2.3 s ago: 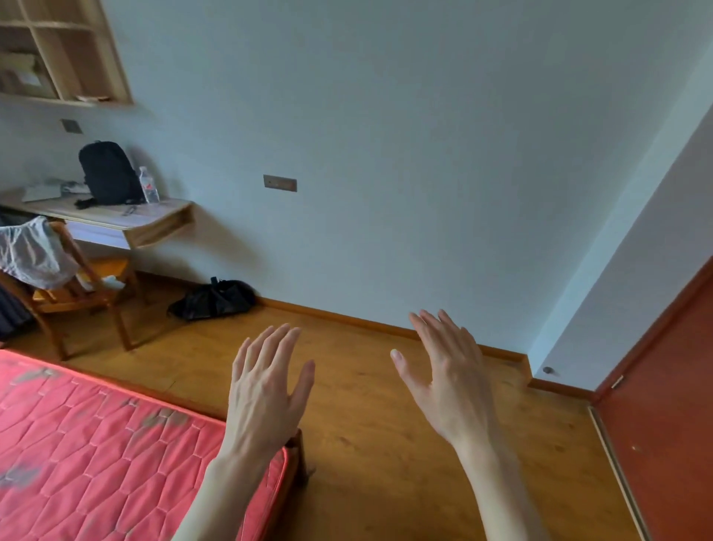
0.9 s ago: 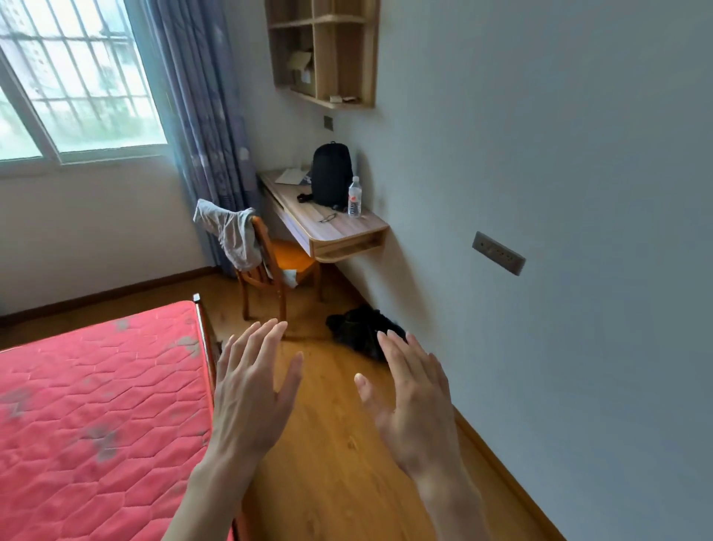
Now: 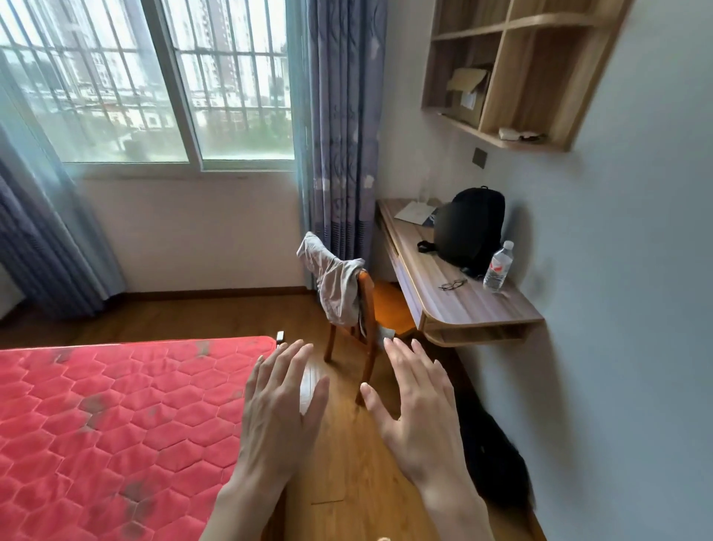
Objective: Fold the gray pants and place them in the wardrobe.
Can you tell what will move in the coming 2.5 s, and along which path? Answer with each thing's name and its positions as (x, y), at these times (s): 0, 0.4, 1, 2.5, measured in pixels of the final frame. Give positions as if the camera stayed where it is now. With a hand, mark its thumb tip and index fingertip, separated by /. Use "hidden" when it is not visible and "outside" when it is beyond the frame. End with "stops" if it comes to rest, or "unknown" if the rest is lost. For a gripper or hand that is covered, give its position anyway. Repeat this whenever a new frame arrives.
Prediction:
left hand: (322, 378)/(311, 346) (331, 285)/(322, 270) (320, 259)/(311, 253) unknown
right hand: (365, 381)/(386, 336) (362, 282)/(374, 256) (346, 262)/(356, 249) unknown

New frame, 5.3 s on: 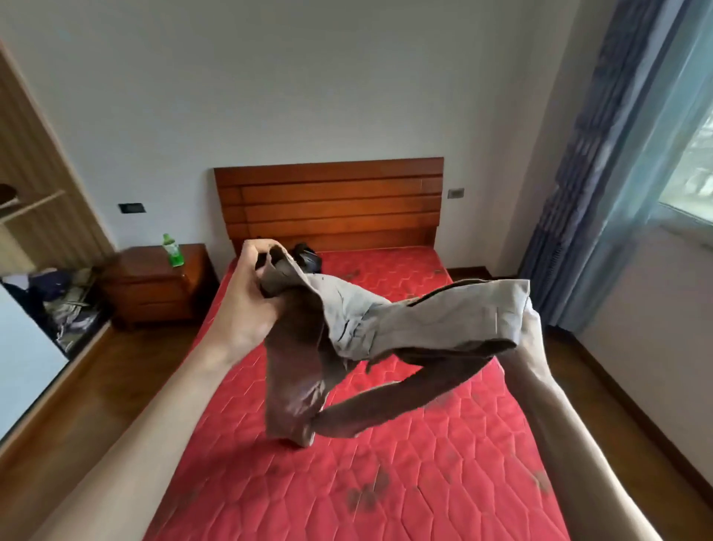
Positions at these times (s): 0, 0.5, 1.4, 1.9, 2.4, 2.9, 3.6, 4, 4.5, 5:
gray pants: (334, 346) (351, 350) (347, 362) (341, 353) (340, 349) (339, 343) (325, 360) (322, 371) (352, 378) (369, 344)
left hand: (299, 298)/(285, 268) (254, 233)/(249, 241) (288, 267)/(275, 283) (273, 273)/(265, 263) (327, 281)/(322, 280) (343, 283)/(332, 261) (335, 301)/(339, 299) (327, 311)/(333, 309) (320, 330)/(332, 321) (320, 285)/(322, 273)
right hand: (479, 308)/(483, 307) (422, 296)/(415, 287) (405, 305)/(401, 296) (411, 288)/(414, 262) (338, 293)/(345, 283) (340, 305)/(345, 267) (380, 299)/(388, 306) (377, 315)/(363, 320) (376, 306)/(374, 316) (388, 259)/(389, 271)

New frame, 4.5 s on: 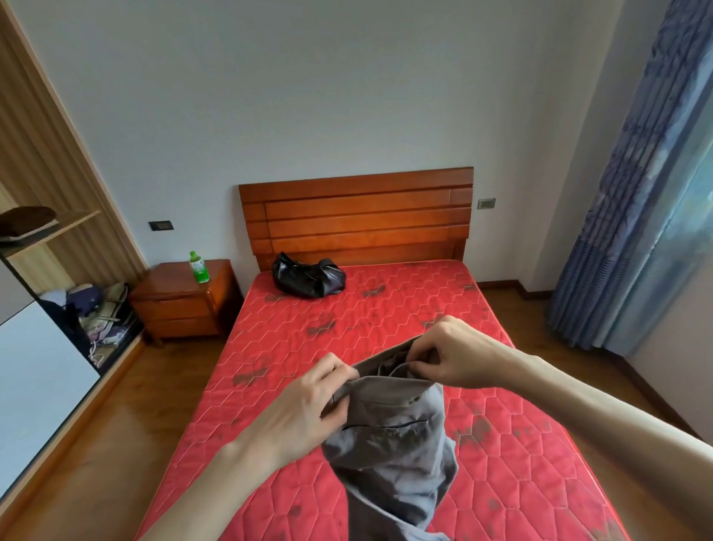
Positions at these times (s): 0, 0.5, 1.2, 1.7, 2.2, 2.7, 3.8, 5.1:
gray pants: (390, 457) (413, 419) (384, 364) (398, 365) (420, 414) (386, 350) (392, 410) (401, 529)
left hand: (351, 395)/(365, 383) (350, 340)/(353, 328) (361, 231)/(365, 215) (345, 250)/(346, 237) (354, 326)/(379, 313) (349, 230)/(341, 225) (363, 467)/(377, 454) outside
right hand: (416, 362)/(413, 375) (432, 310)/(433, 324) (431, 274)/(418, 250) (406, 259)/(406, 243) (454, 339)/(438, 335) (409, 213)/(405, 216) (455, 500)/(436, 478) outside

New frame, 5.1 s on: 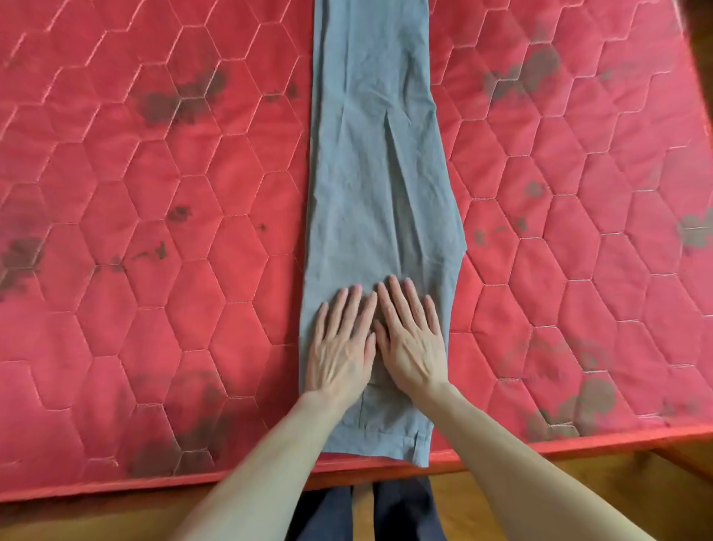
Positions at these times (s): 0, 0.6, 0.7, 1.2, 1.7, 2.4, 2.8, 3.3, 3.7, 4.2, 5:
gray pants: (379, 218) (379, 218) (379, 218) (379, 218) (379, 218) (385, 228) (386, 218) (384, 217) (382, 198) (382, 198) (386, 228)
left hand: (369, 336)/(367, 297) (351, 382)/(362, 334) (349, 401)/(368, 352) (291, 399)/(341, 380) (308, 383)/(358, 372) (335, 323)/(316, 362) (328, 307)/(327, 336) (319, 306)/(322, 319) (378, 337)/(373, 295) (310, 321)/(345, 295) (307, 347)/(341, 315)
right hand: (381, 322)/(385, 286) (371, 391)/(365, 340) (377, 405)/(365, 356) (446, 406)/(404, 386) (423, 396)/(401, 378) (436, 342)/(439, 365) (446, 319)/(450, 361) (448, 309)/(449, 341) (403, 311)/(404, 281) (461, 331)/(427, 303) (455, 334)/(433, 311)

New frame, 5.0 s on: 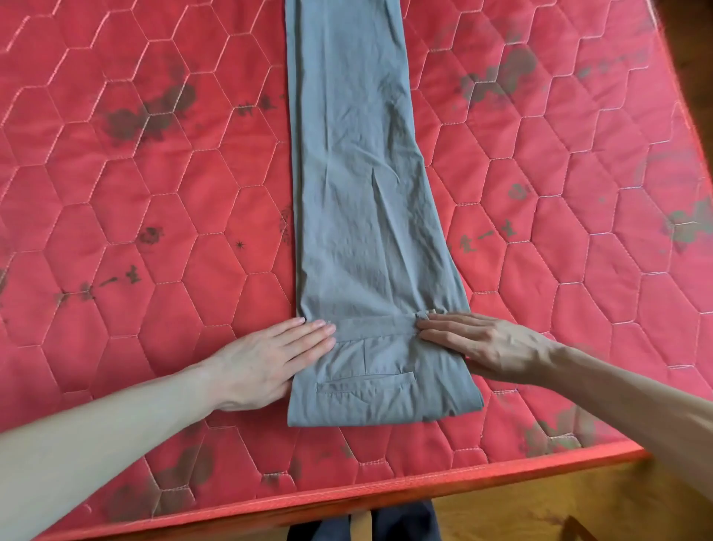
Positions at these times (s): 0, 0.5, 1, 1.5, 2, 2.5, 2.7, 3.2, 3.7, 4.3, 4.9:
gray pants: (368, 240) (369, 240) (367, 226) (366, 224) (364, 215) (367, 219) (371, 246) (375, 255) (373, 245) stops
left hand: (291, 370)/(325, 333) (296, 356)/(300, 374) (314, 326)/(308, 341) (311, 337)/(298, 324) (333, 361)/(342, 299) (322, 360)/(341, 314) (330, 374)/(360, 329) (330, 316)/(329, 313) (302, 282)/(305, 292) (310, 278)/(295, 252) (348, 341)/(357, 290)
right hand: (446, 348)/(422, 324) (462, 345)/(465, 358) (461, 292)/(466, 317) (462, 260)/(454, 243) (417, 352)/(407, 280) (425, 344)/(415, 304) (446, 369)/(421, 343) (477, 274)/(465, 290) (456, 235)/(445, 254) (408, 304)/(411, 265) (432, 344)/(416, 282)

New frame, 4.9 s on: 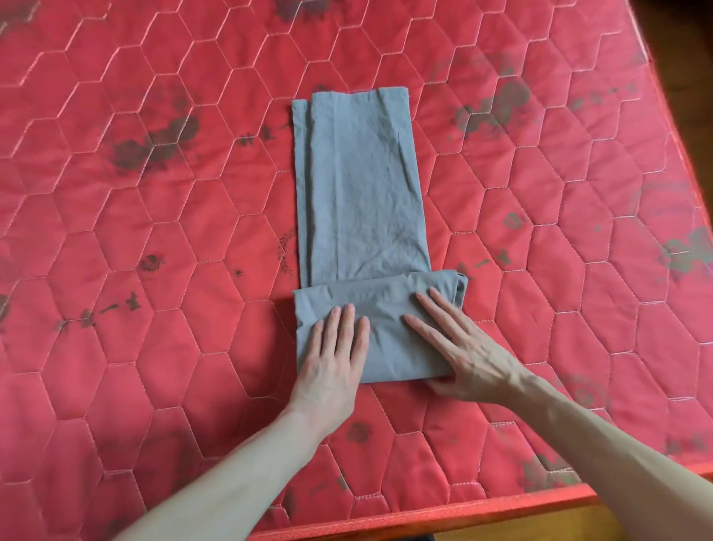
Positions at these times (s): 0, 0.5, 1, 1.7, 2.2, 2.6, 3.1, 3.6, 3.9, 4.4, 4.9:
gray pants: (368, 273) (373, 278) (370, 264) (368, 256) (368, 256) (375, 301) (382, 296) (374, 286) (372, 289) (361, 297) (246, 251)
left hand: (343, 370)/(354, 318) (348, 354)/(360, 325) (336, 315)/(312, 291) (333, 324)/(339, 263) (329, 305)/(341, 267) (331, 349)/(358, 310) (313, 274)/(314, 281) (324, 264)/(310, 275) (334, 266)/(327, 273) (325, 266)/(319, 279) (107, 162)/(169, 207)
right hand: (428, 374)/(411, 312) (445, 338)/(455, 305) (424, 288)/(447, 300) (429, 315)/(426, 259) (422, 319)/(417, 269) (445, 354)/(427, 310) (436, 274)/(470, 252) (434, 267)/(456, 240) (447, 260)/(445, 268) (426, 262)/(430, 269) (377, 193)/(450, 129)

